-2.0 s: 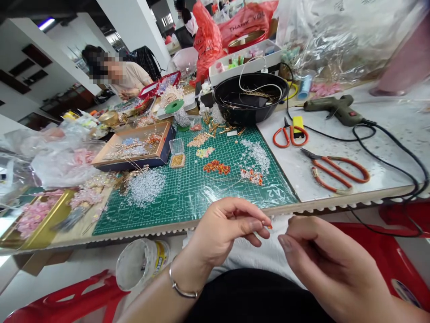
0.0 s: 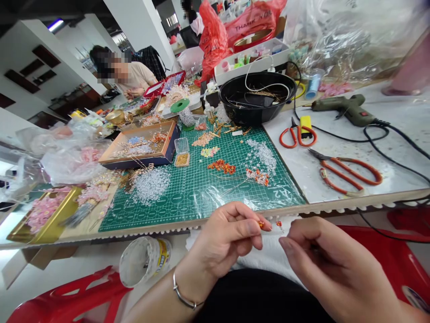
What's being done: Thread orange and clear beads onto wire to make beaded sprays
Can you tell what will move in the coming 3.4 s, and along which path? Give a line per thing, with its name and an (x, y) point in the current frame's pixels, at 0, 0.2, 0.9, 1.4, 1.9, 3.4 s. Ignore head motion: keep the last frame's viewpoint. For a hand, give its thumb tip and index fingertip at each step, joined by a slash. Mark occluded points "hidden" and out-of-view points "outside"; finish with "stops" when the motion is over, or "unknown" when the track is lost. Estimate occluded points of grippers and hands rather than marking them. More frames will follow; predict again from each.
wire spray with orange and clear beads: (278, 225) (282, 230) (274, 246) hidden hidden (289, 247)
orange bead: (261, 223) (267, 232) (271, 248) hidden hidden hidden
left hand: (268, 228)/(255, 228) (272, 235)/(257, 231) (274, 244)/(275, 249) (191, 163)/(197, 163) (187, 161)/(183, 157) (292, 257)/(285, 257)
right hand: (282, 238)/(292, 257) (285, 247)/(297, 270) (278, 245)/(276, 257) (259, 247)/(270, 263) (260, 250)/(275, 265) (290, 261)/(317, 298)

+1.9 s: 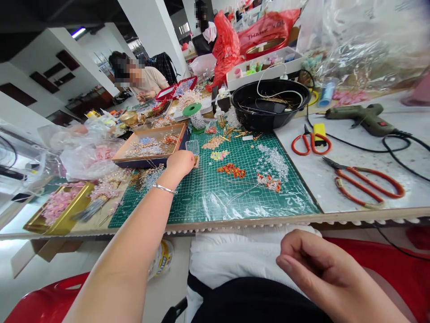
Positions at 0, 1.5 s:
left hand: (196, 163)/(193, 159) (315, 265)/(306, 265)
right hand: (276, 256)/(291, 274) (312, 269)/(341, 311)

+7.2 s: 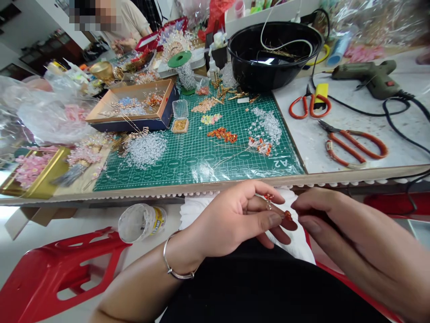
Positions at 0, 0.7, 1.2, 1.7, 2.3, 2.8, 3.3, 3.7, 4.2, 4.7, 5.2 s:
wire spray with orange and clear beads: (277, 207) (278, 211) (283, 213) (287, 221) (292, 225) (294, 227) (292, 227) (293, 225) (289, 217) (289, 216) (285, 212)
left hand: (299, 223)/(283, 206) (296, 223)/(281, 218) (285, 220)/(285, 221) (293, 224)/(280, 213) (292, 229)/(282, 220) (299, 234)/(283, 220) (300, 234)/(282, 220) (301, 235)/(287, 221) (294, 227)/(283, 216) (294, 228)/(283, 215) (292, 222)/(277, 210)
right hand: (301, 222)/(294, 223) (297, 222)/(295, 228) (307, 217)/(303, 224) (308, 231)/(303, 236) (314, 230)/(315, 240) (316, 236)/(321, 246) (313, 235)/(314, 244) (315, 230)/(309, 234) (322, 217)/(307, 210) (313, 209)/(306, 211) (310, 205)/(299, 206)

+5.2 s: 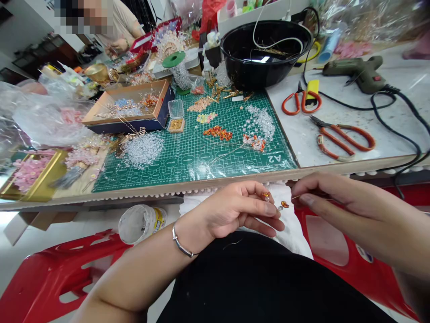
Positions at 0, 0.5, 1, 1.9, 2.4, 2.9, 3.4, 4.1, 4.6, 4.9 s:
wire spray with orange and clear beads: (277, 204) (276, 202) (272, 186) (258, 176) (274, 192) (279, 201) (278, 198) (256, 177) (255, 170) (280, 197)
left hand: (282, 212)/(269, 202) (284, 212)/(270, 203) (277, 192)/(263, 189) (268, 182)/(253, 181) (288, 201)/(265, 193) (293, 218)/(271, 201) (294, 218)/(273, 201) (272, 184)/(253, 177) (268, 179)/(252, 171) (280, 206)/(275, 191)
right hand: (300, 196)/(291, 198) (297, 197)/(284, 198) (308, 186)/(298, 179) (270, 226)/(282, 237) (288, 190)/(282, 194) (296, 202)/(288, 212) (297, 201)/(286, 202) (272, 221)/(253, 216) (291, 231)/(271, 236) (286, 200)/(274, 186)

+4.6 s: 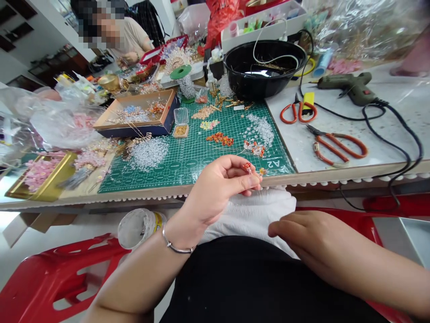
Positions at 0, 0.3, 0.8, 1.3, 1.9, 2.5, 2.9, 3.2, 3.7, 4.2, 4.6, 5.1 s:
wire spray with orange and clear beads: (255, 171) (278, 198) (273, 191) (279, 207) (284, 199) (290, 191) (293, 174) (292, 180) (281, 185) (289, 187) (280, 192) (293, 166)
small clear bead: hidden hidden hidden hidden hidden hidden (272, 168) (275, 174) (281, 183) hidden hidden hidden
left hand: (266, 180)/(251, 173) (278, 206)/(273, 192) (268, 208)/(261, 199) (265, 212)/(257, 221) (243, 137)/(244, 146) (245, 116)/(245, 121) (277, 167)/(267, 169) (279, 174)/(268, 175) (280, 185)/(276, 184) (262, 128)/(264, 132) (249, 123)/(251, 129) (273, 134)/(264, 141)
right hand: (289, 232)/(270, 237) (284, 201)/(272, 188) (270, 193)/(266, 189) (282, 210)/(267, 185) (279, 184)/(287, 203) (288, 176)/(295, 192) (302, 179)/(307, 189) (300, 188)/(305, 200) (287, 187)/(287, 200) (289, 176)/(286, 190) (279, 181)/(286, 196) (301, 175)/(303, 180)

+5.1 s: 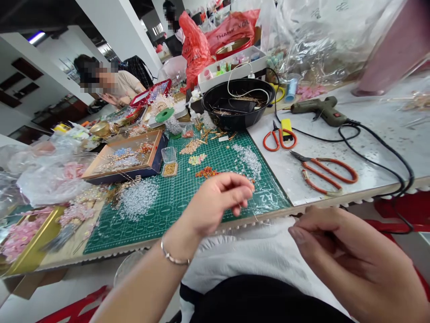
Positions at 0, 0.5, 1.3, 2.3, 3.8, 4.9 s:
wire spray with orange and clear beads: (282, 223) (278, 241) (264, 255) hidden (275, 246) hidden
small clear bead: hidden (265, 232) (264, 255) hidden hidden hidden
left hand: (255, 186)/(248, 188) (272, 237)/(261, 232) (260, 261)/(263, 258) (202, 177)/(205, 182) (256, 258)/(246, 238) (173, 170)/(177, 170)
right hand: (292, 234)/(296, 243) (291, 251)/(296, 265) (265, 258)/(265, 262) (263, 247)/(269, 267) (277, 275)/(276, 299) unknown

